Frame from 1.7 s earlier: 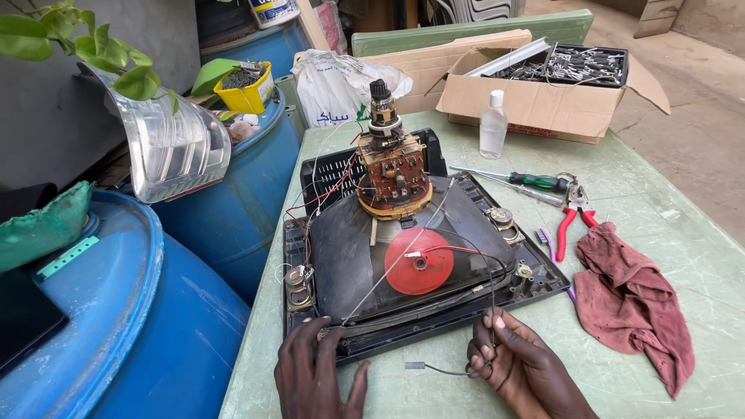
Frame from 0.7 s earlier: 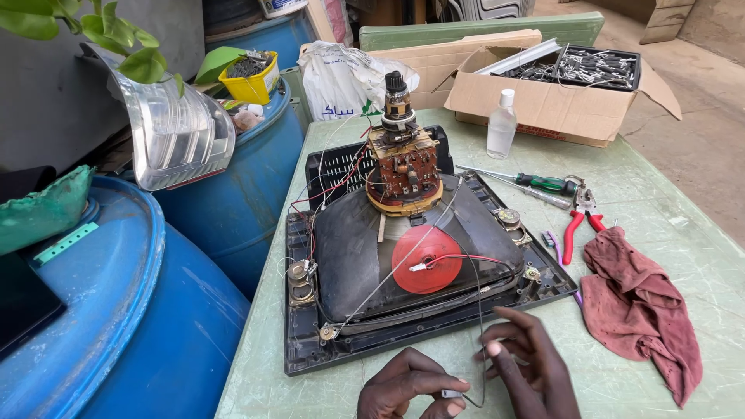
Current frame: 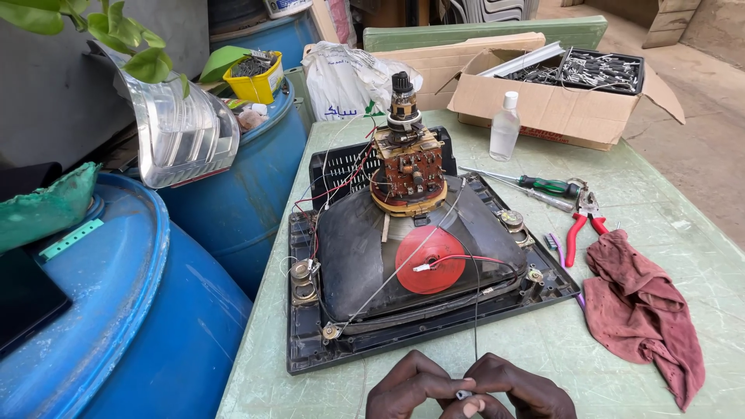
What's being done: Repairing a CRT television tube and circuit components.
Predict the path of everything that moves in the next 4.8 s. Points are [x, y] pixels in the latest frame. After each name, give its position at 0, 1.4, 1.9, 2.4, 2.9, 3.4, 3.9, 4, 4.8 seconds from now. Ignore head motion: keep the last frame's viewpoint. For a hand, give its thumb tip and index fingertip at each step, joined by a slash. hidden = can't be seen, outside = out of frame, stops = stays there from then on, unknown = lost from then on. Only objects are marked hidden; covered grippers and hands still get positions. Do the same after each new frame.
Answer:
black wire with grey connector: [476, 328] [499, 322] [490, 239] [476, 226] [452, 202] [446, 199] stops
left hand: [472, 400]/[469, 385] [441, 364]/[442, 359] [447, 311]/[449, 283] [356, 194]/[345, 157] [377, 187]/[362, 136] [386, 199]/[362, 141] [389, 206]/[369, 143] stops
right hand: [474, 397]/[467, 390] [458, 392]/[458, 380] [488, 310]/[475, 310] [484, 266]/[481, 272] [453, 214]/[460, 217] [445, 209]/[454, 212] [439, 211]/[450, 213] [438, 211]/[452, 214] [445, 211]/[459, 215]

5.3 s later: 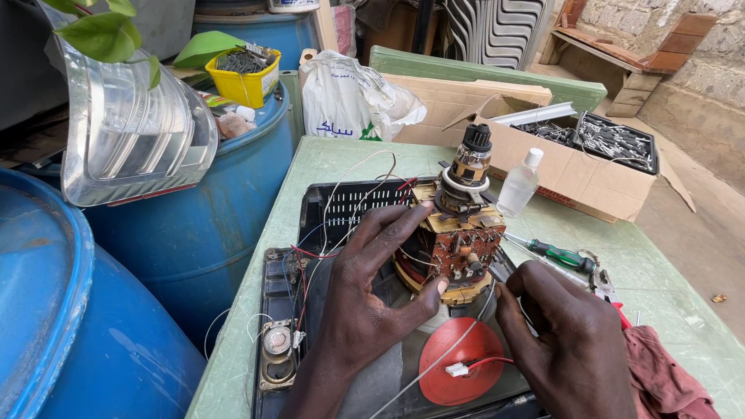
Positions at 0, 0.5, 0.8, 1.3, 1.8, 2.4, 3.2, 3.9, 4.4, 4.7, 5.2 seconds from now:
black wire with grey connector: [496, 276] [495, 274] [492, 284] [499, 280] [498, 276] [590, 325] stops
left hand: [437, 288]/[428, 202] [438, 289]/[429, 201] [440, 289]/[428, 201] [446, 296]/[428, 201] [449, 293]/[429, 196] outside/[322, 398] outside outside outside outside outside
right hand: [497, 295]/[517, 307] [502, 299]/[517, 306] [499, 306]/[519, 306] [500, 299]/[509, 284] [504, 294]/[515, 283] outside/[541, 405] outside outside outside outside outside

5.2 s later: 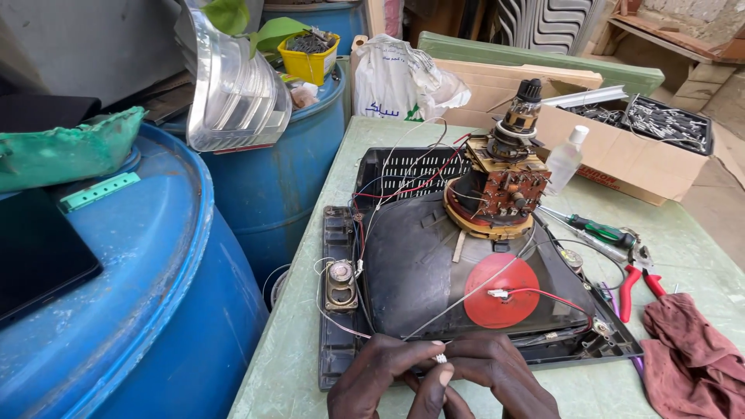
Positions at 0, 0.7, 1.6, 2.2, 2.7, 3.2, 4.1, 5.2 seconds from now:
CRT television tube in black frame: [475, 254] [475, 254] [468, 262] [470, 263] [467, 264] [473, 260] [483, 239] [483, 239]
white speaker wire with white connector: [343, 328] [356, 321] [389, 346] [448, 366] [508, 386] [513, 355] [481, 349] [535, 335]
left hand: [441, 372]/[440, 347] [461, 361]/[459, 346] [332, 211]/[333, 207] [325, 249]/[321, 232] [315, 284]/[307, 265] [308, 276]/[302, 273] [305, 283]/[300, 262] [502, 289]/[515, 242]
right hand: [441, 386]/[448, 362] [458, 371]/[468, 351] [473, 391]/[476, 380] [546, 388]/[552, 378] [562, 351]/[563, 329] [552, 275]/[554, 258] [523, 251]/[527, 261] [523, 249]/[532, 253]

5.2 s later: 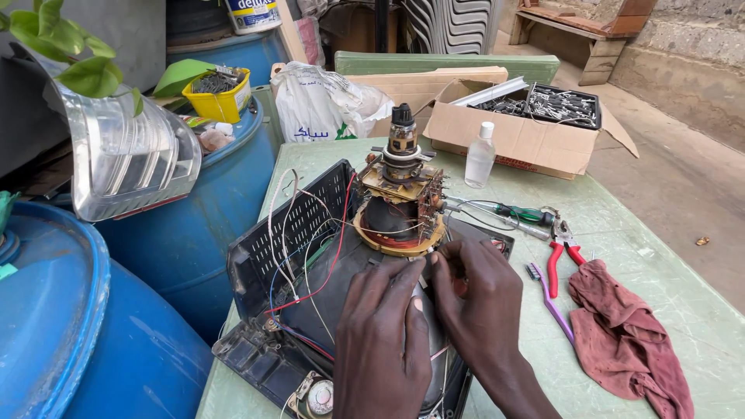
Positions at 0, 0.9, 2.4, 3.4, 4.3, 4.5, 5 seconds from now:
white speaker wire with white connector: [440, 353] [440, 356] [448, 369] [446, 369] [452, 359] [449, 358] [443, 357]
left hand: [412, 309]/[417, 259] [411, 307]/[417, 274] [405, 300]/[415, 291] [409, 298]/[417, 296] [403, 301]/[415, 275] [396, 300]/[397, 253] [372, 296]/[366, 255]

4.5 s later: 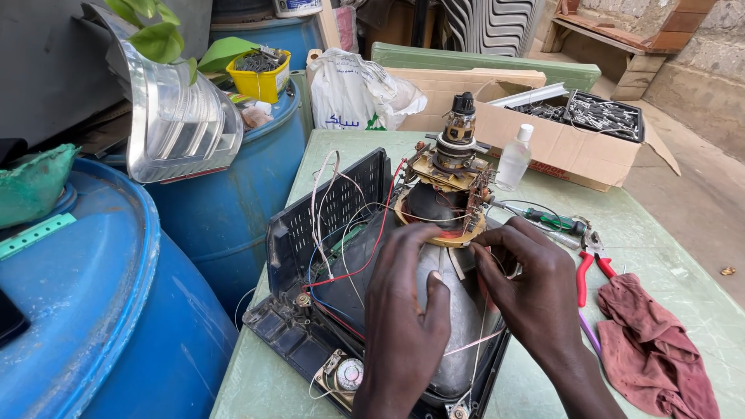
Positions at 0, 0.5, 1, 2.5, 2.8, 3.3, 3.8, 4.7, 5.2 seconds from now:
white speaker wire with white connector: [475, 343] [470, 342] [483, 347] [516, 391] [508, 361] [503, 336] [501, 328] [505, 351] [500, 353]
left hand: [432, 278]/[436, 234] [410, 271]/[408, 231] [443, 274]/[410, 219] [472, 282]/[470, 287] [450, 270]/[444, 267] [434, 264]/[421, 225] [436, 265]/[404, 210] [433, 257]/[404, 215] [434, 258]/[406, 216]
right hand: [475, 253]/[478, 243] [478, 252]/[483, 250] [485, 254]/[491, 254] [495, 302]/[493, 279] [491, 282]/[497, 263] [477, 257]/[480, 242] [475, 253]/[479, 244] [469, 255]/[478, 257] [467, 268]/[473, 253]

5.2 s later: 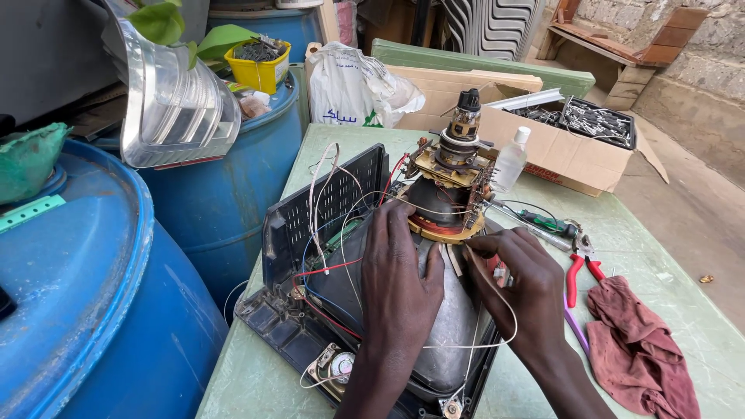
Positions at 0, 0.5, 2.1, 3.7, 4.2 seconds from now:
white speaker wire with white connector: [494, 346] [495, 340] [491, 359] [476, 345] [476, 345]
right hand: [468, 259]/[474, 244] [467, 251]/[474, 246] [467, 290]/[476, 245] [527, 239]/[508, 228] [529, 262]/[521, 245]

